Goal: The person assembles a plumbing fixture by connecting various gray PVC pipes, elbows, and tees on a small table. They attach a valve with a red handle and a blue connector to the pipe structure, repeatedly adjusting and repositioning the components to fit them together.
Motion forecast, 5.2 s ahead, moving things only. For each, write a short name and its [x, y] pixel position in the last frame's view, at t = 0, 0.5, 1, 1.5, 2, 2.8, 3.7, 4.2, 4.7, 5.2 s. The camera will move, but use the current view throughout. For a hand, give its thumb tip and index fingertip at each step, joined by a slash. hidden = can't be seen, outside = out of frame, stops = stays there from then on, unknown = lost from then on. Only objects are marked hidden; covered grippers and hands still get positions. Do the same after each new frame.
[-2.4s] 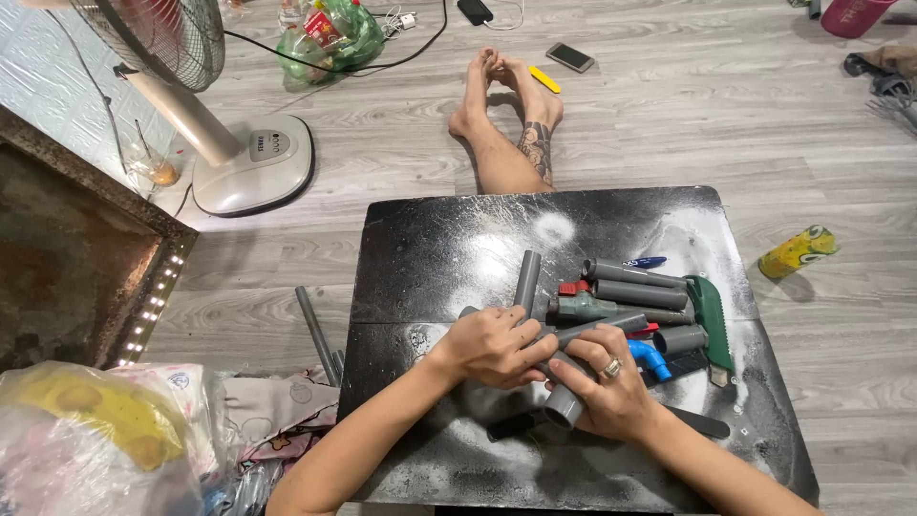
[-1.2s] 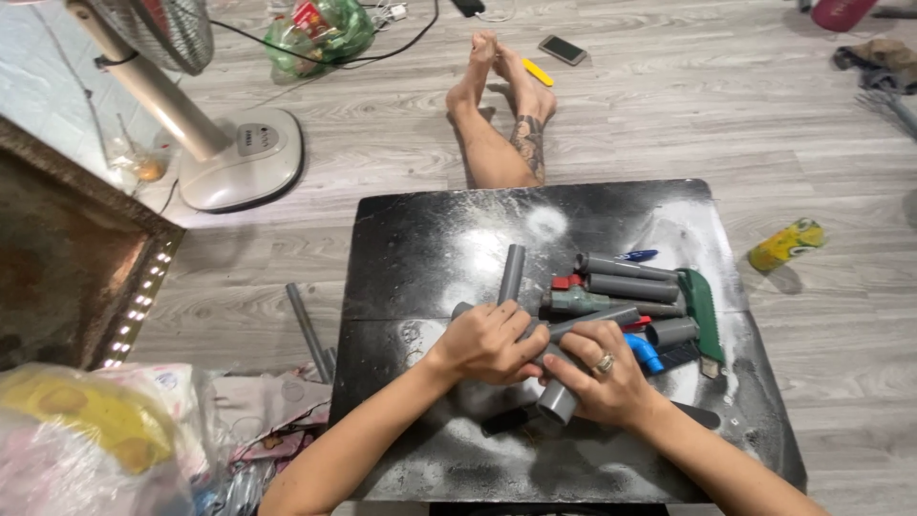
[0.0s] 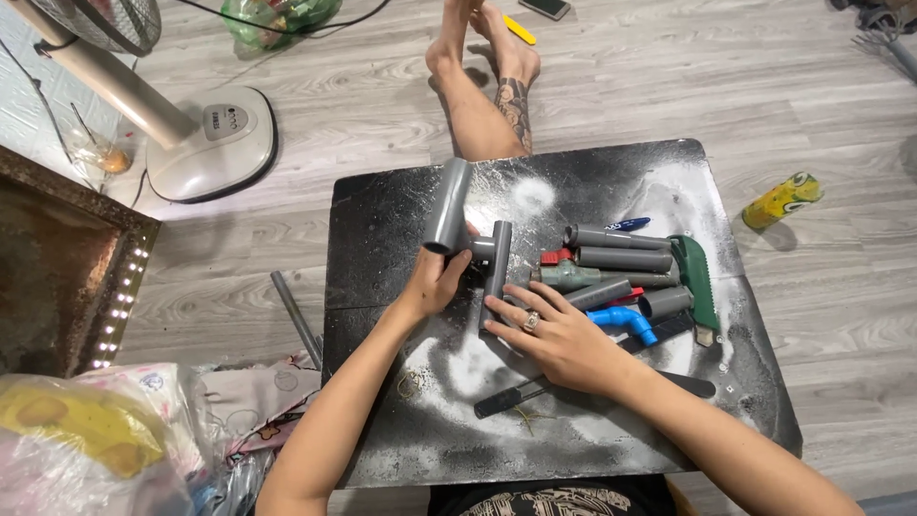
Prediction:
gray PVC double-tee assembly: [453, 229] [454, 237] [454, 237] [399, 200] [396, 200] [398, 194] [393, 207] [403, 212] [422, 259] [427, 253]
gray PVC pipe, longer: [496, 277] [506, 285] [512, 285] [541, 272] [547, 237] [535, 262] [531, 261] [535, 267] [551, 299] [557, 301]
left hand: [468, 252]/[476, 236] [463, 259]/[474, 240] [461, 259]/[474, 241] [422, 211]/[430, 206] [409, 208]/[422, 207] [413, 208]/[429, 208] [432, 223]/[436, 204] [459, 230]/[451, 213] [508, 289]/[507, 264] [511, 281]/[512, 256]
right hand: [527, 332]/[490, 321] [518, 342]/[510, 344] [517, 346]/[509, 348] [573, 292]/[554, 289] [607, 264]/[612, 271] [568, 287]/[595, 254] [573, 275]/[564, 270] [568, 276]/[557, 276] [562, 302]/[555, 289] [562, 307]/[555, 290]

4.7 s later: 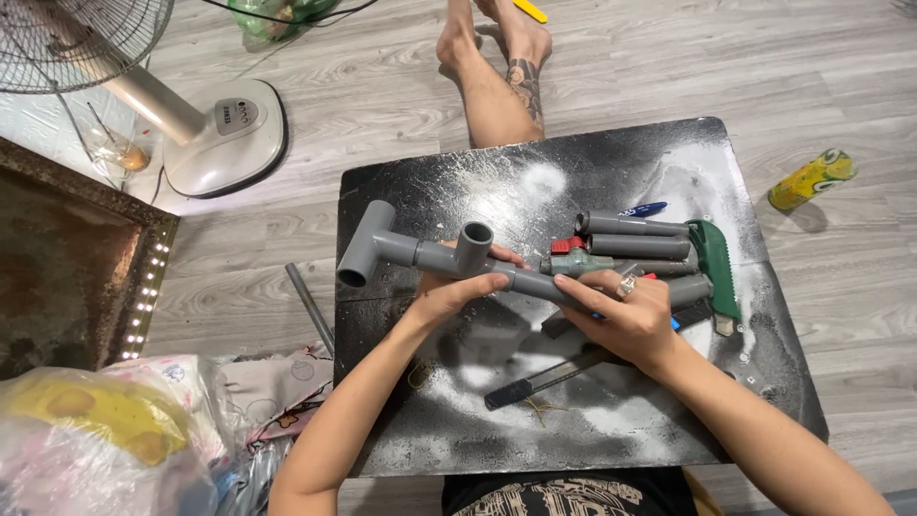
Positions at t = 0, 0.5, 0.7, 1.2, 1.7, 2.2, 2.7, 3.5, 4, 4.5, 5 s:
gray PVC double-tee assembly: [423, 254] [427, 248] [429, 248] [427, 245] [402, 222] [438, 208] [437, 219] [438, 214] [442, 222] [440, 225] [443, 235]
gray PVC pipe, longer: [556, 291] [561, 293] [562, 293] [557, 296] [499, 297] [457, 345] [452, 350] [461, 341] [447, 350] [450, 356] [441, 367]
left hand: [511, 282]/[510, 256] [514, 273]/[515, 247] [516, 275]/[517, 249] [517, 275]/[515, 255] [457, 239]/[445, 210] [445, 219]/[463, 202] [442, 220]/[458, 223] [439, 211]/[445, 207] [427, 215]/[453, 198] [438, 214]/[446, 206] [450, 215]/[458, 233]
right hand: [568, 293]/[559, 280] [567, 298]/[559, 281] [567, 298]/[561, 281] [563, 301]/[560, 284] [534, 319]/[539, 289] [531, 299]/[531, 296] [531, 304]/[534, 298] [522, 316]/[529, 291] [528, 319]/[532, 299] [529, 319]/[532, 304] [532, 308]/[540, 300]

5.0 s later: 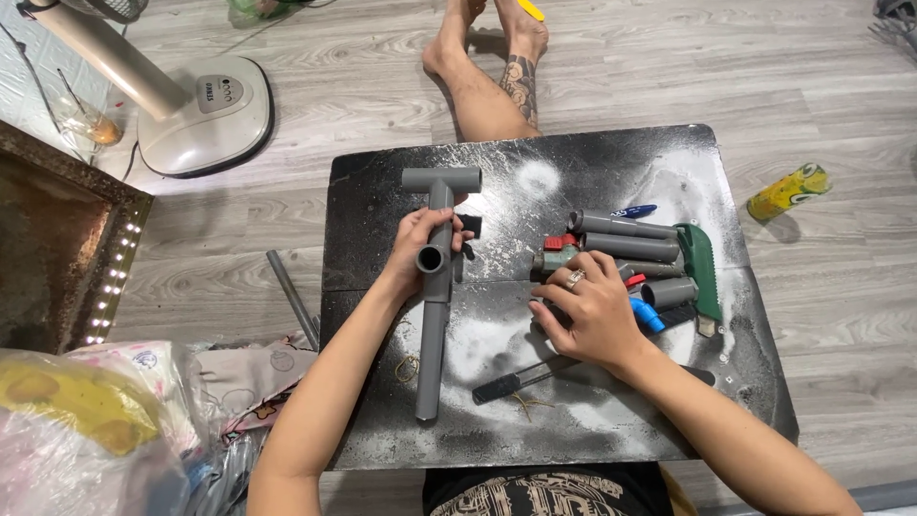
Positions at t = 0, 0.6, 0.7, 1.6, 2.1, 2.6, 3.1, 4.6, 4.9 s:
gray PVC double-tee assembly: [440, 225] [441, 235] [442, 235] [442, 239] [442, 242] [447, 226] [446, 228] [453, 227] [462, 225]
gray PVC pipe, longer: [431, 358] [434, 369] [435, 369] [429, 375] [429, 375] [445, 361] [448, 361] [453, 361] [459, 361]
gray PVC pipe: [587, 297] [580, 306] [580, 307] [597, 285] [583, 286] [585, 291] [568, 263] [559, 270] [559, 269]
left hand: [448, 205]/[454, 224] [450, 209]/[457, 233] [449, 209]/[460, 233] [430, 197]/[475, 204] [436, 198]/[478, 202] [443, 210]/[461, 211] [448, 221]/[454, 204] [444, 233]/[449, 181] [474, 266]/[455, 176]
right hand: [528, 302]/[535, 295] [569, 324]/[549, 309] [570, 325]/[545, 308] [586, 283]/[564, 260] [555, 277]/[540, 294] [564, 296]/[561, 287] [571, 278]/[590, 255] [560, 289]/[573, 249] [559, 287]/[569, 257]

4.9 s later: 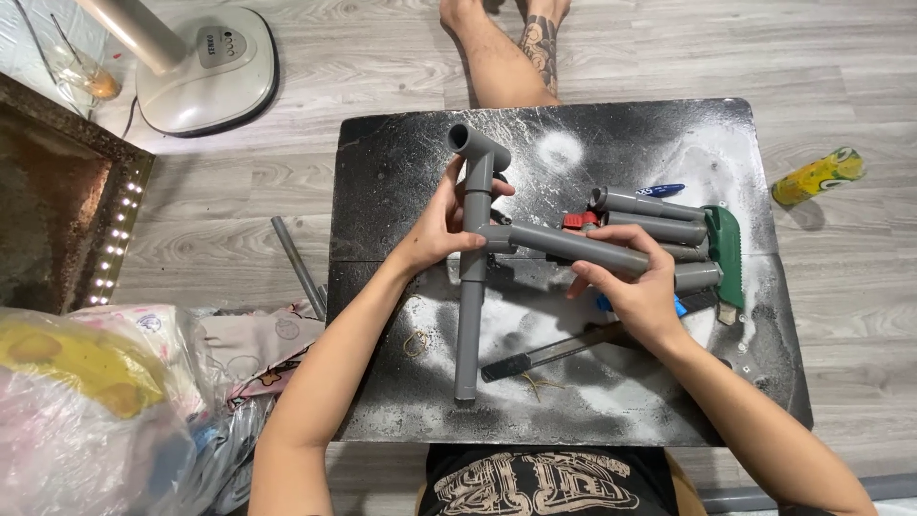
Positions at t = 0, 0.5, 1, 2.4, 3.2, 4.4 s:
gray PVC double-tee assembly: [477, 198] [472, 196] [474, 197] [476, 201] [493, 213] [487, 223]
gray PVC pipe, longer: [468, 338] [460, 335] [441, 335] [431, 333] [466, 356] [448, 358]
gray PVC pipe: [577, 248] [568, 250] [558, 259] [552, 265] [588, 270] [573, 280]
left hand: [488, 241]/[472, 144] [489, 240]/[465, 137] [496, 251]/[471, 139] [499, 251]/[477, 140] [529, 263]/[481, 155] [517, 274]/[480, 167]
right hand: [578, 266]/[591, 235] [578, 260]/[572, 231] [566, 274]/[557, 243] [552, 278]/[559, 256] [583, 267]/[584, 251] [558, 285]/[552, 263]

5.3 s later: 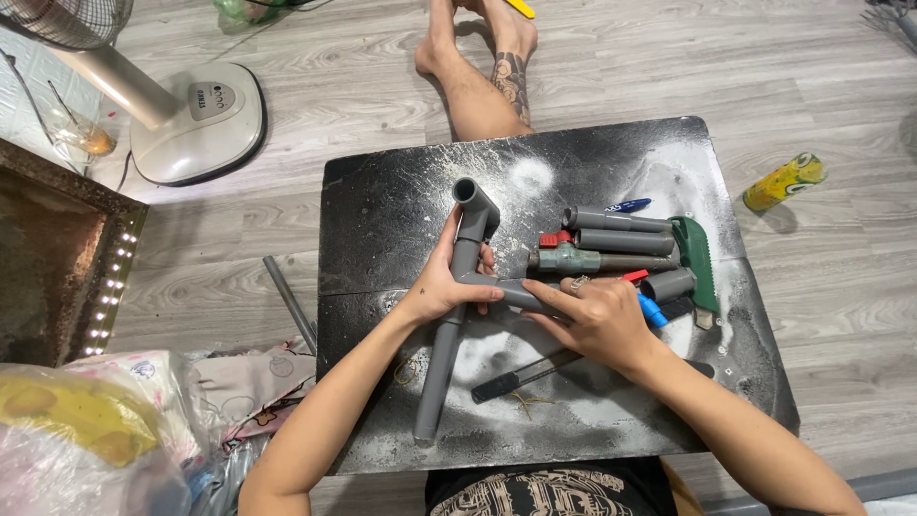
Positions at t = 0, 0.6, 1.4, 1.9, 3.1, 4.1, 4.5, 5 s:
gray PVC double-tee assembly: [467, 248] [466, 248] [466, 249] [460, 252] [466, 264] [478, 275] [532, 206] [487, 146]
gray PVC pipe, longer: [436, 381] [436, 381] [435, 382] [432, 384] [478, 436] [469, 430] [480, 331] [448, 273]
gray PVC pipe: [550, 300] [551, 300] [548, 298] [541, 300] [566, 305] [568, 312] [598, 261] [574, 203]
left hand: [499, 295]/[458, 197] [500, 294]/[459, 197] [499, 291]/[454, 198] [488, 284]/[452, 202] [496, 328]/[447, 217] [495, 342]/[462, 216] [506, 328]/[501, 273] [464, 259]/[469, 232]
right hand: [536, 309]/[526, 287] [536, 310]/[530, 286] [532, 310]/[529, 285] [530, 314]/[525, 287] [550, 293]/[543, 279] [543, 322]/[532, 299] [576, 269]/[565, 236] [592, 253]/[679, 194]

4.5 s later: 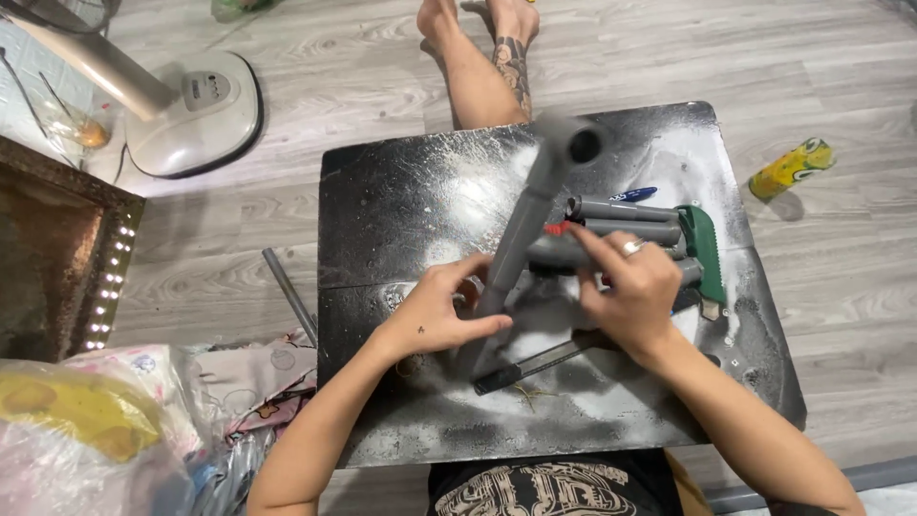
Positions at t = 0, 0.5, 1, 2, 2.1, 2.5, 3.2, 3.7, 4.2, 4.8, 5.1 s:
gray PVC double-tee assembly: [537, 201] [492, 139] [381, 117] [418, 115] [419, 120] [460, 140] [436, 131] [500, 175] [474, 170] [389, 144] [414, 151]
gray PVC pipe, longer: [484, 327] [452, 269] [422, 266] [428, 256] [428, 252] [430, 251] [414, 242] [427, 249] [428, 256] [419, 283] [423, 297]
gray PVC pipe: [605, 257] [581, 197] [436, 153] [522, 156] [500, 140] [473, 154] [428, 178] [433, 126] [466, 152] [506, 184] [523, 218]
valve with red handle and attached pipe: [566, 241] [566, 241] [571, 252] [550, 261] [558, 261] [556, 292] [564, 280] [619, 221] [612, 216] [550, 277] [534, 287]
left hand: [510, 324]/[506, 268] [468, 254]/[473, 227] [430, 227]/[431, 222] [440, 231]/[442, 216] [439, 234]/[433, 215] [452, 240]/[431, 226] [411, 231]/[414, 213] [442, 247]/[432, 221] [440, 245]/[427, 214] [404, 221]/[422, 221] [406, 229]/[436, 231]
right hand: [582, 265]/[571, 230] [598, 248]/[689, 188] [565, 272]/[576, 240] [548, 279]/[554, 240] [556, 280]/[560, 237] [561, 312]/[560, 272] [566, 293]/[558, 277] [610, 242]/[631, 197] [609, 243]/[625, 193] [573, 290]/[545, 263] [547, 310]/[550, 252]

